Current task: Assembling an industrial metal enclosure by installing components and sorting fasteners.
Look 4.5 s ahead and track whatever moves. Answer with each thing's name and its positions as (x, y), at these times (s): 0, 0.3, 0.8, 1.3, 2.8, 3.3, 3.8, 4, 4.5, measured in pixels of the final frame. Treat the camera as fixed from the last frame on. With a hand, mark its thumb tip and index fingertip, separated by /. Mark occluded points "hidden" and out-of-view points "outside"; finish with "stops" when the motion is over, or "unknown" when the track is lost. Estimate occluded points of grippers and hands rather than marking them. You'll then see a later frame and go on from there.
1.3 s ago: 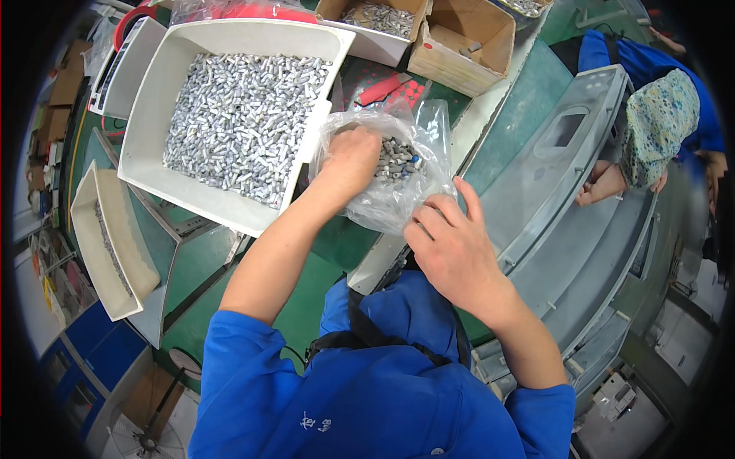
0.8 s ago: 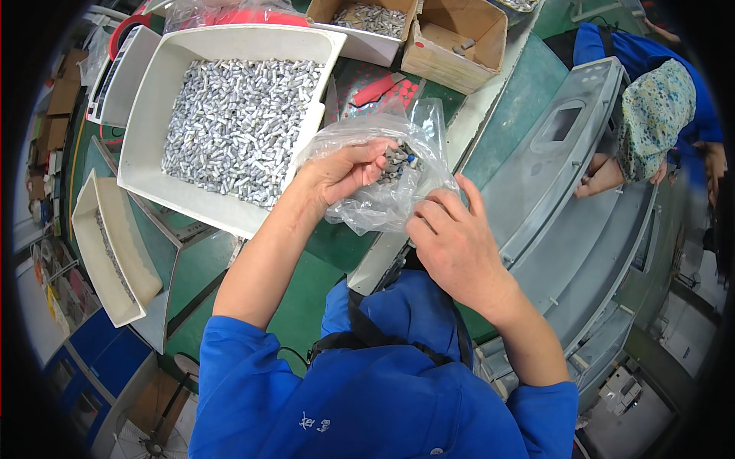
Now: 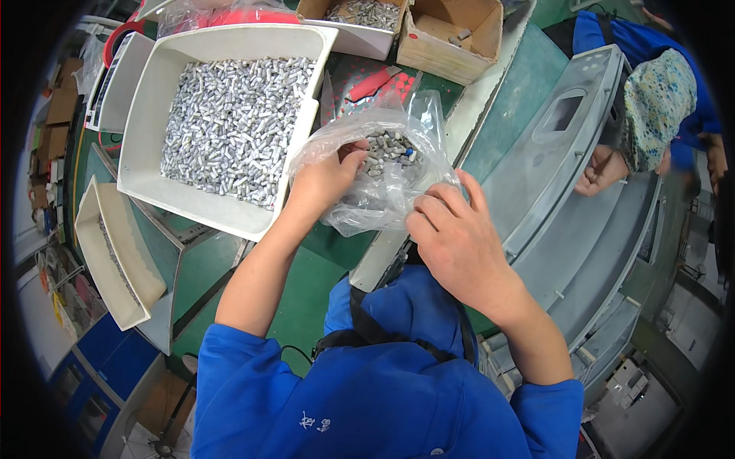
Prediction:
clear plastic bag of metal fasteners: (381, 168) (383, 161) (387, 159) (374, 171) (372, 184) (371, 182) (368, 184) stops
left hand: (362, 157)/(363, 148) (375, 134)/(377, 130) (379, 133)/(378, 128) (344, 218)/(359, 203) (344, 256)/(367, 232) (335, 245)/(353, 220) (327, 222)/(341, 203) (326, 226)/(341, 204) (314, 236)/(343, 209)
right hand: (422, 232)/(424, 228) (423, 236)/(425, 232) (433, 226)/(434, 221) (427, 250)/(426, 240) (393, 210)/(390, 194) (383, 157)/(381, 152) (383, 169)/(372, 158) (375, 176)/(368, 180) (376, 151)/(379, 145)

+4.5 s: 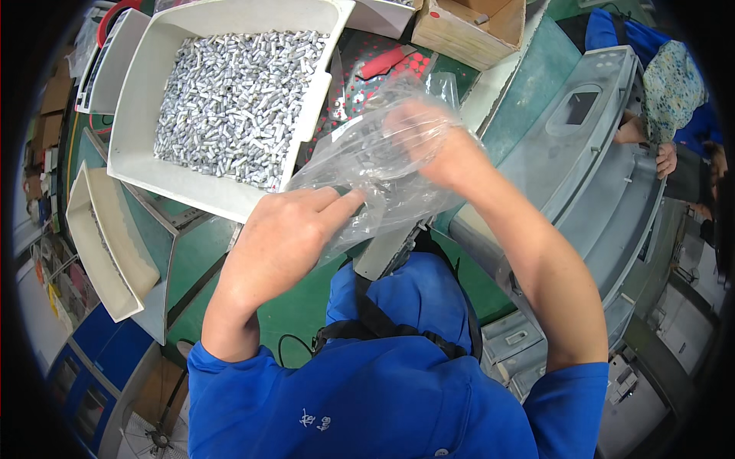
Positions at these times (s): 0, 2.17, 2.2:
clear plastic bag of metal fasteners: (379, 166) (379, 145) (379, 146)
left hand: (323, 223)/(356, 194) (344, 206)/(349, 197) (347, 202)/(354, 192)
right hand: (392, 131)/(394, 125) (409, 153)/(405, 149) (408, 153)/(404, 148)

